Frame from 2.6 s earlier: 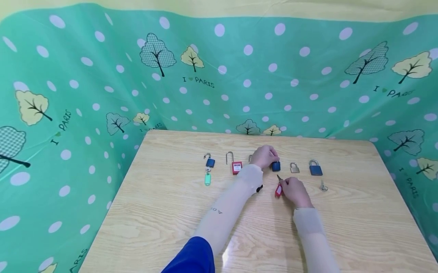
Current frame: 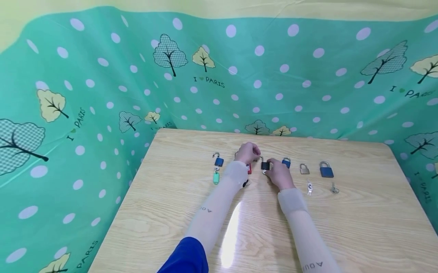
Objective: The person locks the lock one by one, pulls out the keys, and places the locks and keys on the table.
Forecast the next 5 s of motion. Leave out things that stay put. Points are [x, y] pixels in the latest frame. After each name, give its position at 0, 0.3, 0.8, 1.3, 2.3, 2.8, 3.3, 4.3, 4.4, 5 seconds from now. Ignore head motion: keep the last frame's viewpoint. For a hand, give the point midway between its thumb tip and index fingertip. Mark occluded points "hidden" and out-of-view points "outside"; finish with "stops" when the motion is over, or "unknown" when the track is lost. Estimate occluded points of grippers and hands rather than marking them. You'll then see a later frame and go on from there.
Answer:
black padlock: [265, 165] [267, 166] [268, 168] [269, 168] [273, 164] [275, 163] [277, 163] stops
small silver key: [264, 172] [264, 173] [264, 174] [262, 175] [267, 169] [269, 168] [272, 167] hidden hidden hidden
left hand: [259, 157] [259, 158] [261, 160] [265, 160] [269, 150] [268, 147] [271, 150] stops
right hand: [266, 167] [265, 168] [266, 170] [263, 170] [269, 163] [269, 161] [271, 159] stops

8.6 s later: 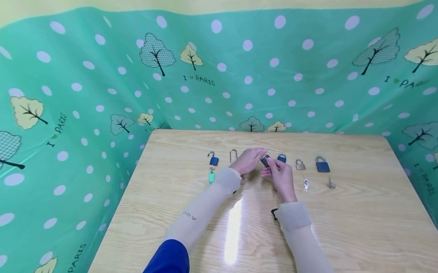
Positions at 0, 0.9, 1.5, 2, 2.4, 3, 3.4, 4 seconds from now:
small silver key: hidden hidden hidden [265, 163] [265, 165] [266, 172] [265, 175] [265, 178]
right hand: [265, 160] [266, 160] [266, 160] [263, 164] [264, 168] [267, 176] [266, 177] [265, 179]

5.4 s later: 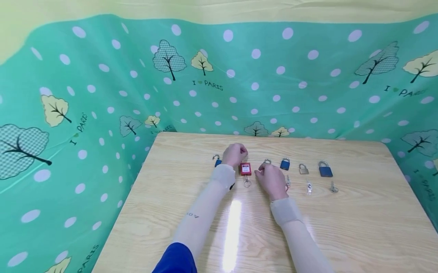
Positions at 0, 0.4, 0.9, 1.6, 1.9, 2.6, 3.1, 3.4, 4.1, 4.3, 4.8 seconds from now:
red padlock: [245, 168] [244, 168] [246, 167] [249, 166] [253, 163] [259, 164] [262, 166] [261, 167] [261, 169] [262, 169] [264, 164]
left hand: [245, 155] [241, 157] [242, 159] [240, 155] [241, 150] [245, 147] [245, 145] [246, 145] [249, 148] [249, 150] [253, 150]
right hand: [256, 172] [246, 173] [243, 173] [243, 173] [245, 170] [248, 166] [250, 165] [250, 165] [252, 163] stops

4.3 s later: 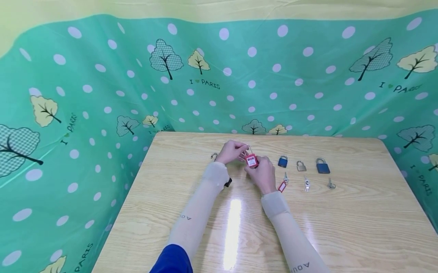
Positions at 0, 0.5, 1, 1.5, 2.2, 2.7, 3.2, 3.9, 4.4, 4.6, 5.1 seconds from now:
red padlock: [252, 161] [252, 157] [249, 154] [250, 155] [250, 155] [249, 153] [244, 155] [243, 160] stops
silver key with ring: hidden hidden [250, 163] [252, 164] [252, 164] [254, 164] [250, 170] [248, 175] [246, 176] [246, 177] [245, 182]
left hand: [247, 148] [251, 148] [247, 146] [248, 146] [246, 146] [244, 144] [241, 146] [241, 151] [240, 154] stops
right hand: [249, 162] [251, 160] [247, 164] [248, 166] [249, 166] [251, 169] [249, 175] [247, 179] [246, 179] stops

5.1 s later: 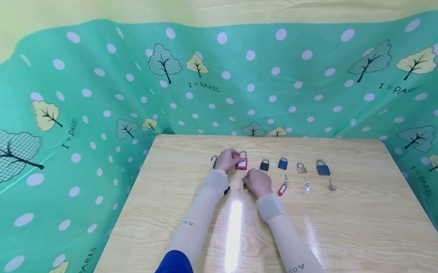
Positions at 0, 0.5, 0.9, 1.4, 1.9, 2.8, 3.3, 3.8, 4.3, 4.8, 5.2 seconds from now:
small blue padlock: [214, 161] [214, 161] [214, 161] [214, 161] [216, 166] [218, 166] [219, 165] [221, 162] stops
key with green tag: hidden hidden hidden hidden [215, 180] [215, 182] [215, 181] [218, 177] [221, 171] stops
left hand: [240, 158] [240, 158] [239, 157] [223, 150] [216, 157] [216, 159] [217, 160] [219, 158] [218, 154] [218, 149] [219, 149]
right hand: [244, 184] [242, 182] [242, 180] [237, 173] [220, 172] [215, 175] [216, 174] [218, 169] [220, 161] stops

